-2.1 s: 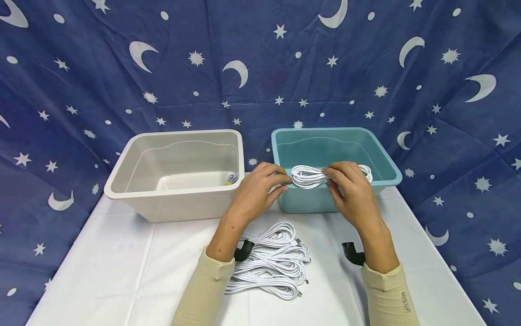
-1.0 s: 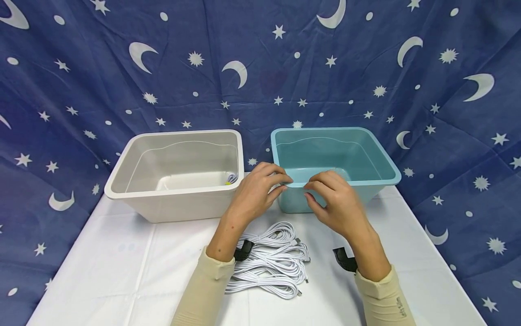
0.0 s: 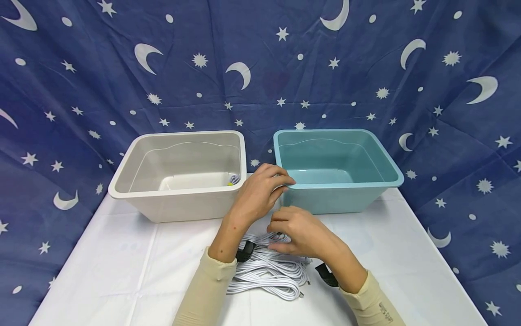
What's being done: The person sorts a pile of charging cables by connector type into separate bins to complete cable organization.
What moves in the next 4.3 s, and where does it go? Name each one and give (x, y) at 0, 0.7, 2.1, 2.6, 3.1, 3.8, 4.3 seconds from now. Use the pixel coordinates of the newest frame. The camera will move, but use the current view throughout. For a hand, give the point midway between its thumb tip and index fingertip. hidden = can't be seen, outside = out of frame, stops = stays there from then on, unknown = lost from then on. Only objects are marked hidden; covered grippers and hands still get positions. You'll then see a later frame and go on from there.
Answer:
coiled white charging cable: hidden (267, 260) (271, 257) (272, 249) (281, 239) (298, 222) (312, 211)
right hand: (269, 242) (266, 266) (276, 259) (277, 248) (284, 240) (301, 224) (316, 212)

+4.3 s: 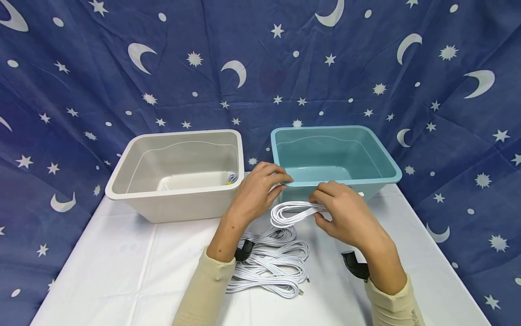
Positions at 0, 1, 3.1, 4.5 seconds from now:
coiled white charging cable: (309, 209) (322, 183) hidden hidden
right hand: (313, 210) (329, 180) (328, 184) (292, 206)

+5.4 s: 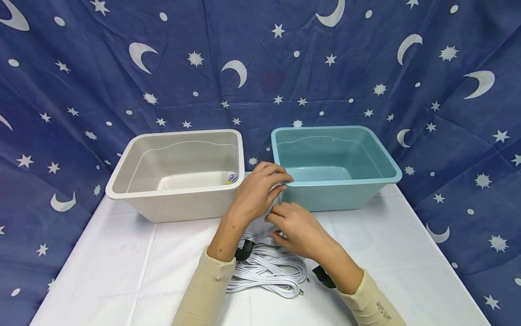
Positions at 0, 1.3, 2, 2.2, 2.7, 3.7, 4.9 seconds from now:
coiled white charging cable: hidden (254, 237) (254, 237) (254, 237) (262, 236) (280, 225) (307, 204)
right hand: (270, 228) (260, 239) (262, 237) (263, 237) (266, 234) (287, 224) (311, 205)

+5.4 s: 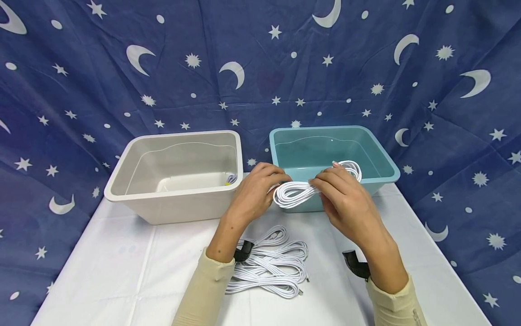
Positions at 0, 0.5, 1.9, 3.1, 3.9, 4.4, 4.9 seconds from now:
coiled white charging cable: (312, 188) (321, 177) hidden hidden hidden hidden hidden
coiled white charging cable: (267, 239) (267, 239) (267, 239) (267, 239) hidden hidden (252, 242)
right hand: (317, 186) (323, 175) (321, 180) (282, 217) (263, 235) (260, 241) (258, 241)

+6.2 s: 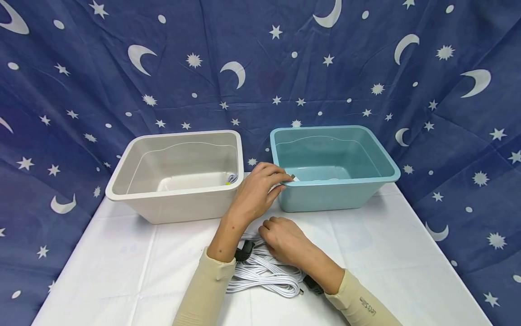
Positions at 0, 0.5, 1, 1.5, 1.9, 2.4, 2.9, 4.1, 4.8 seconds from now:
coiled white charging cable: (259, 240) (266, 233) (274, 227) (283, 222) (293, 218) (305, 204) (314, 189) hidden hidden
right hand: (268, 237) (275, 230) (284, 225) (295, 221) (303, 217) (315, 204) (324, 188) (335, 172) (315, 185)

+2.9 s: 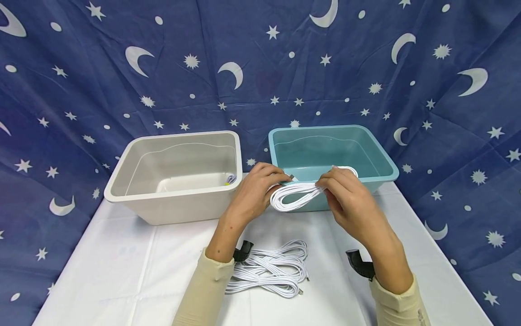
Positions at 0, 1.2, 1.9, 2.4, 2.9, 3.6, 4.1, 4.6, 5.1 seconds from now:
right hand: (322, 187) (333, 172) (313, 184) (296, 197) (281, 216) (264, 258) (262, 280) stops

